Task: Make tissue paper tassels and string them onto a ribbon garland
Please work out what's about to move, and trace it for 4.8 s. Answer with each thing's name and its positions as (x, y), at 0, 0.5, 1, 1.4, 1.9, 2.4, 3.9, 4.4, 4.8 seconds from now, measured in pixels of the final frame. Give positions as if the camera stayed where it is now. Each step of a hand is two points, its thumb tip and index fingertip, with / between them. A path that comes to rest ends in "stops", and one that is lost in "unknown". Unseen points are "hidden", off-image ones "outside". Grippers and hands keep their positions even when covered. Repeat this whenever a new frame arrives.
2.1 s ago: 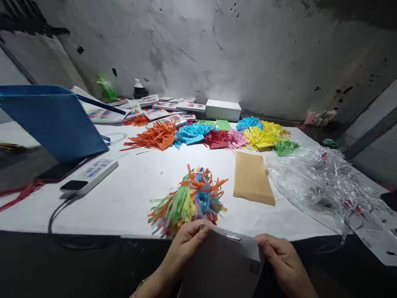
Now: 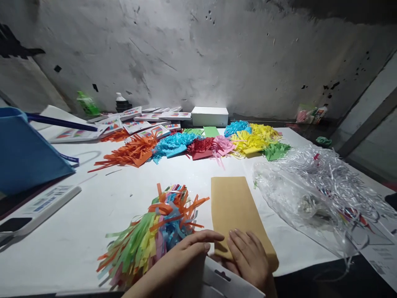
white printed tassel garland box: (226, 286) (225, 286) (222, 284) (221, 284) (215, 283) outside outside outside outside
tan sheet of round stickers: (239, 219) (227, 212) (223, 209) (224, 211) (223, 210) (222, 215) stops
left hand: (210, 247)/(220, 240) (209, 248)/(221, 227) (208, 240)/(217, 230) (207, 242)/(217, 230) (206, 240)/(215, 226) (201, 250)/(203, 264) (194, 264)/(197, 276) (179, 262)/(183, 276) (86, 264)/(116, 267)
right hand: (229, 260)/(226, 241) (223, 237)/(215, 234) (224, 241)/(218, 239) (227, 240)/(221, 244) (232, 238)/(232, 245) (222, 286)/(224, 293) (208, 285)/(223, 257) outside/(259, 266) unknown

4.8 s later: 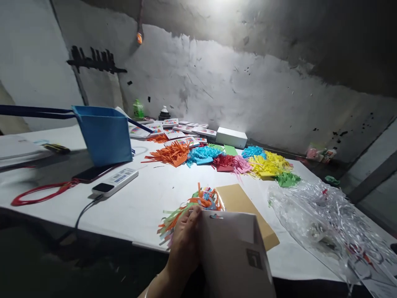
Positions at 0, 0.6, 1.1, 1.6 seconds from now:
white printed tassel garland box: (234, 257) (138, 209) (142, 210) (146, 208)
multicolored tissue tassel bundle: (189, 211) (189, 211) (203, 226) (186, 234)
left hand: (200, 207)/(202, 218) (26, 233)/(41, 209) (156, 232)/(175, 210) (158, 222)/(171, 200)

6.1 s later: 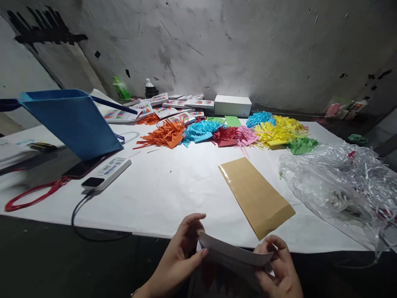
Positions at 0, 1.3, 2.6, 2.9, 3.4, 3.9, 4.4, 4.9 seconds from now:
white printed tassel garland box: (228, 272) (230, 277) (235, 287) (244, 291) (239, 285) (241, 269) (216, 221) (203, 219)
left hand: (207, 246)/(206, 224) (215, 264)/(227, 258) (229, 281)/(229, 272) (254, 286)/(258, 292) (219, 262)/(230, 258) (226, 249)/(231, 248) (212, 179)/(208, 182) (198, 174)/(197, 184)
right hand: (258, 262)/(259, 248) (259, 263)/(244, 258) unknown

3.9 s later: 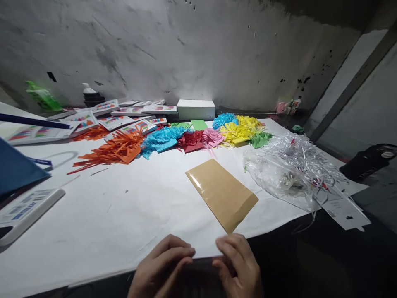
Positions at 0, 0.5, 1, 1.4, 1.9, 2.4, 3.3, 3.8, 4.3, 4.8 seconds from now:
white printed tassel garland box: (203, 277) (181, 235) (166, 238) (191, 250) (199, 243) (198, 238) (199, 240) (196, 246) (177, 272) (178, 285)
tan sheet of round stickers: (221, 193) (221, 193) (221, 193) (217, 195) (211, 188) (203, 187) (203, 186) (201, 189) (194, 194) (194, 194)
left hand: (186, 262)/(192, 259) (174, 190)/(172, 195) (155, 189)/(157, 200) (201, 201)/(203, 211) (208, 200)/(215, 201) (205, 199)/(212, 198) (206, 199)/(213, 199) (200, 199)/(205, 193) (179, 208)/(183, 221) (181, 222)/(186, 235)
right hand: (217, 267)/(216, 245) (155, 287)/(166, 226) (220, 225)/(225, 201) (237, 200)/(240, 187) (238, 200)/(247, 187) (216, 200)/(212, 201) (220, 202)/(215, 204) (235, 205)/(236, 208) (192, 240)/(201, 233) (196, 245)/(199, 242)

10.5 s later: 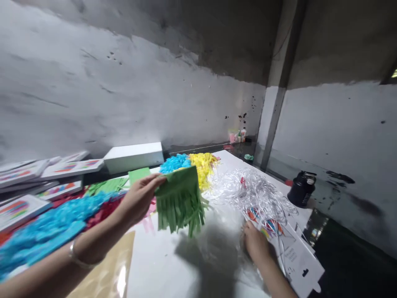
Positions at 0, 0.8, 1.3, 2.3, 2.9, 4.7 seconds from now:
stack of green fringed tissue: hidden outside outside outside outside (202, 186)
right hand: (247, 230)/(243, 234) outside outside outside (186, 278)/(186, 259) unknown

